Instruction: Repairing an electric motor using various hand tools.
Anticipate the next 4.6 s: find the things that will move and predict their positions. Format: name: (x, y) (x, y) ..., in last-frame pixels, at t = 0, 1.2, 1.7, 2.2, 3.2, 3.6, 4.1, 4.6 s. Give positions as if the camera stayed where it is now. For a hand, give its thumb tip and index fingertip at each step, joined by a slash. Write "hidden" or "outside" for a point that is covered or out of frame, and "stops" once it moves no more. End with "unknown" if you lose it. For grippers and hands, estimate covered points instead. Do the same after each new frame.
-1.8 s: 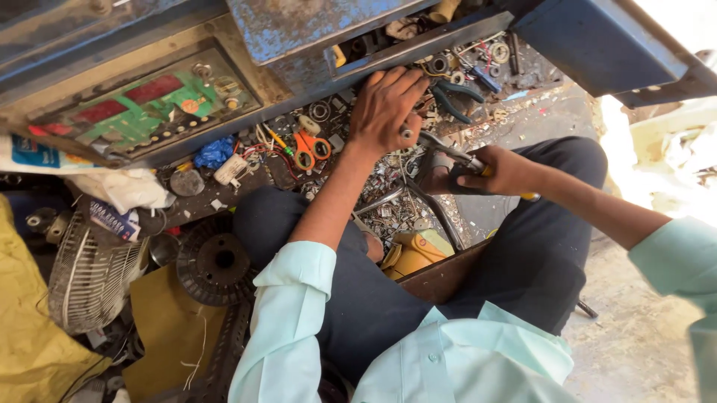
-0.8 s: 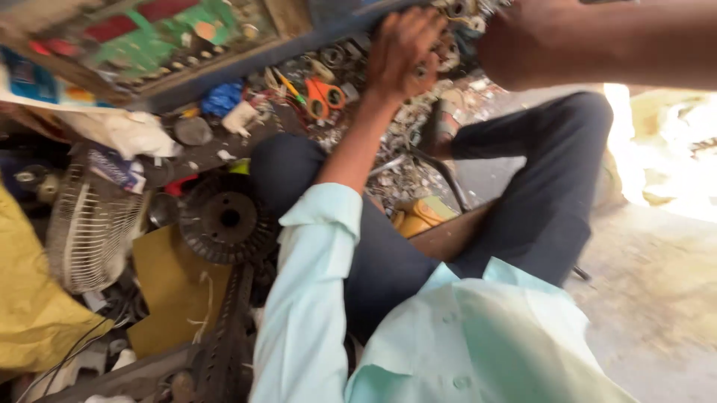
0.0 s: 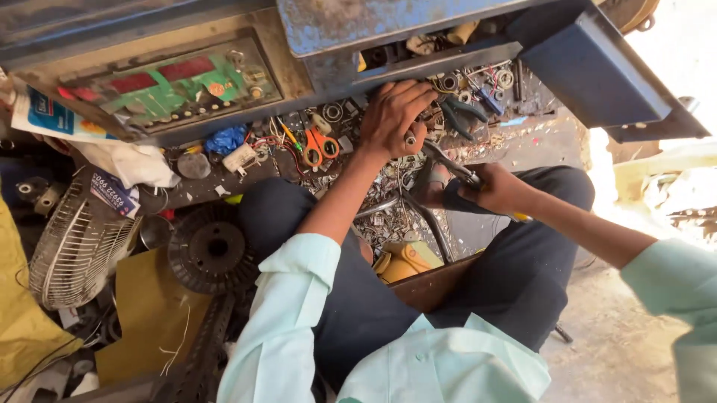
yellow-handled metal snips: (465, 175) (477, 177) (476, 183) (490, 164) (489, 158) (477, 164) (474, 142) (461, 172)
left hand: (417, 122)/(429, 91) (420, 131)/(430, 104) (427, 135)/(437, 98) (428, 127)/(440, 98) (429, 121)/(440, 94) (420, 120)/(433, 98) (419, 119)/(435, 95) (415, 127)/(429, 96)
right hand: (462, 193)/(466, 178) (480, 194)/(506, 195) (488, 211)/(479, 179) (491, 182)/(522, 184) (497, 176)/(519, 175) (491, 188)/(511, 179) (512, 145)/(511, 129) (471, 190)/(480, 183)

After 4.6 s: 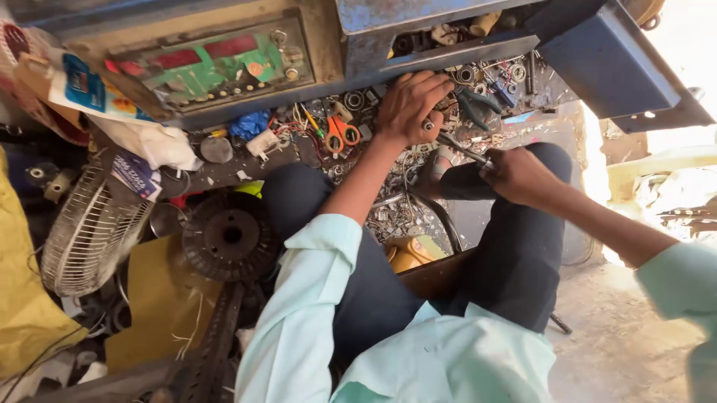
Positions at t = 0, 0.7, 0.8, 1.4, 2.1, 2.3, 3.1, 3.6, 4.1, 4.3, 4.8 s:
yellow-handled metal snips: (476, 158) (487, 172) (486, 176) (485, 165) (493, 140) (484, 136) (483, 145) (534, 158) (490, 183) (475, 207) (461, 209)
round motor stator with shaft: (425, 118) (415, 120) (414, 124) (407, 128) (410, 112) (408, 110) (415, 114) (413, 121) (419, 114) stops
left hand: (433, 113)/(446, 82) (426, 115)/(442, 83) (426, 116)/(440, 85) (418, 116)/(430, 90) (423, 109)/(437, 85) (424, 107)/(436, 84) (422, 110)/(437, 90) (435, 116)/(438, 95) (458, 187)/(438, 183) (455, 181)/(461, 185) (473, 182)/(457, 181)
right hand: (486, 176)/(494, 169) (501, 205)/(509, 187) (500, 202)/(511, 186) (555, 154)/(532, 170) (564, 106)/(546, 120) (535, 105)/(517, 120) (521, 127)/(503, 141) (617, 151)/(591, 165) (536, 179)/(528, 182) (527, 214)/(517, 211) (477, 240)/(472, 228)

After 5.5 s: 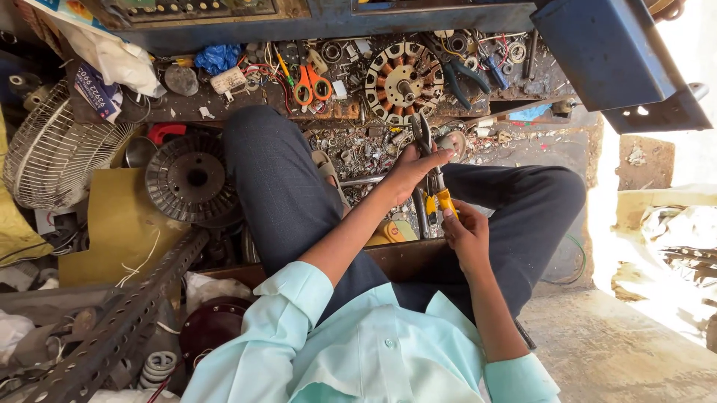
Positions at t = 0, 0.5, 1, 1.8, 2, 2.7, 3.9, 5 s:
yellow-handled metal snips: (435, 184) (437, 177) (432, 170) (450, 164) (456, 158) (480, 136) (466, 150) (469, 128)
left hand: (448, 155)/(434, 152) (447, 145)/(435, 152) (436, 97)/(441, 48) (415, 88)/(439, 73) (419, 89)/(439, 74) (425, 72)/(434, 62) (417, 72)/(429, 61) (414, 68)/(426, 57)
right hand: (446, 209)/(440, 203) (448, 202)/(441, 199) (447, 196)/(440, 198) (466, 183)/(470, 188) (473, 176)/(479, 179) (557, 133)/(532, 157) (563, 165)/(527, 162) (574, 125)/(543, 146)

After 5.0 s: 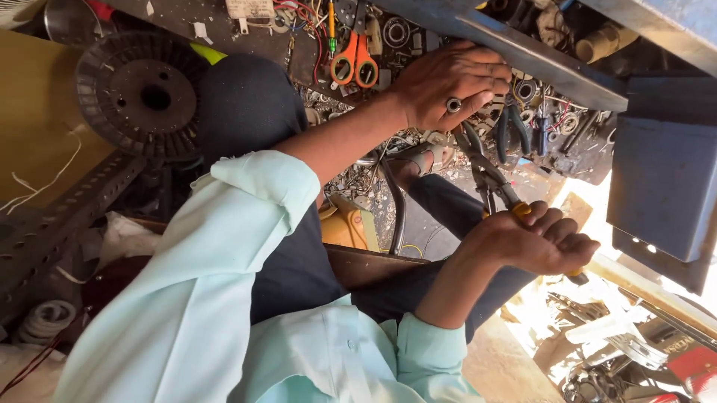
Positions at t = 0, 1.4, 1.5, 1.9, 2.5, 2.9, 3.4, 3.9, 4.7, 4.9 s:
yellow-handled metal snips: (499, 188) (484, 185) (480, 187) (475, 199) (468, 206) (456, 219) (459, 205) (465, 207) (509, 209) (526, 202)
round motor stator with shaft: (448, 97) (460, 101) (465, 113) (467, 112) (467, 112) (467, 112) (467, 112) (460, 116) (464, 125) (464, 124)
left hand: (487, 98)/(502, 89) (497, 113)/(506, 97) (494, 130)/(513, 98) (461, 201)/(450, 187) (458, 212)/(452, 203) (448, 207)/(459, 203) (451, 196)/(456, 191) (489, 135)/(501, 116) (502, 127)/(516, 121) (502, 127)/(520, 120)
right hand: (600, 252)/(559, 250) (553, 230)/(530, 232) (536, 227)/(517, 228) (513, 232)/(498, 220) (474, 244)/(491, 229) (439, 282)/(449, 236) (445, 267)/(448, 225) (458, 243)/(459, 221) (501, 233)/(520, 237) (529, 223)/(549, 226)

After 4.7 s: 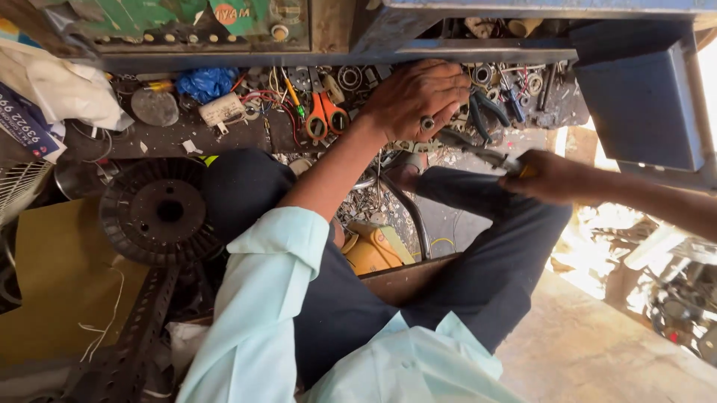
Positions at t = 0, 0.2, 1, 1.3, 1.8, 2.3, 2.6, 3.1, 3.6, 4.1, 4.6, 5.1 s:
yellow-handled metal snips: (499, 161) (510, 149) (505, 133) (512, 127) (486, 166) (481, 179) (483, 183) (477, 182) (478, 177) (486, 177) (502, 156) (499, 152)
left hand: (455, 103)/(466, 91) (456, 103)/(469, 89) (460, 100)/(473, 88) (460, 99)/(473, 83) (458, 103)/(467, 89) (457, 104)/(468, 90) (458, 103)/(468, 88) (447, 103)/(458, 88) (451, 102)/(461, 87) (449, 96)/(459, 85) (446, 93)/(449, 78) (448, 99)/(449, 85)
right hand: (501, 186)/(520, 181) (521, 166)/(540, 160) (563, 148)/(568, 146) (541, 156)/(543, 153) (484, 186)/(493, 181) (472, 199)/(482, 193) (489, 218)/(488, 204) (486, 205)/(494, 185) (484, 194)/(494, 175) (522, 214)/(527, 187) (603, 169)/(574, 179) (595, 173)/(575, 172)

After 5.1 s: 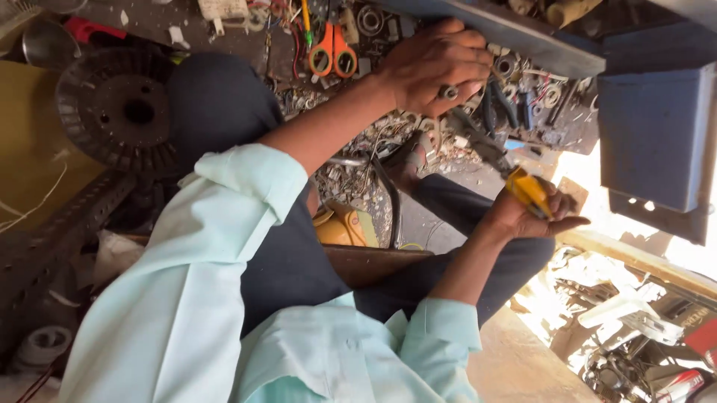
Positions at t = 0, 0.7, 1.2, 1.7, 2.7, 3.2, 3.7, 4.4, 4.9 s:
yellow-handled metal snips: (504, 168) (505, 160) (511, 163) (516, 149) (531, 140) (524, 121) (501, 163) (517, 150) (525, 138)
round motor stator with shaft: (444, 85) (441, 74) (437, 74) (431, 69) (444, 71) (440, 78) (446, 70) (450, 67) (448, 61)
left hand: (476, 81)/(482, 71) (473, 74)/(484, 65) (476, 66)/(494, 51) (472, 55)/(494, 42) (479, 77)/(500, 65) (478, 77)/(492, 70) (477, 69)/(492, 66) (484, 67)/(497, 64) (477, 67)/(492, 59)
right hand: (590, 219)/(571, 211) (569, 201)/(561, 199) (600, 216)/(575, 217) (643, 224)/(595, 213) (663, 175)/(620, 184) (705, 151)/(652, 156) (585, 220)/(553, 222) (610, 204)/(584, 203) (600, 186)/(577, 190)

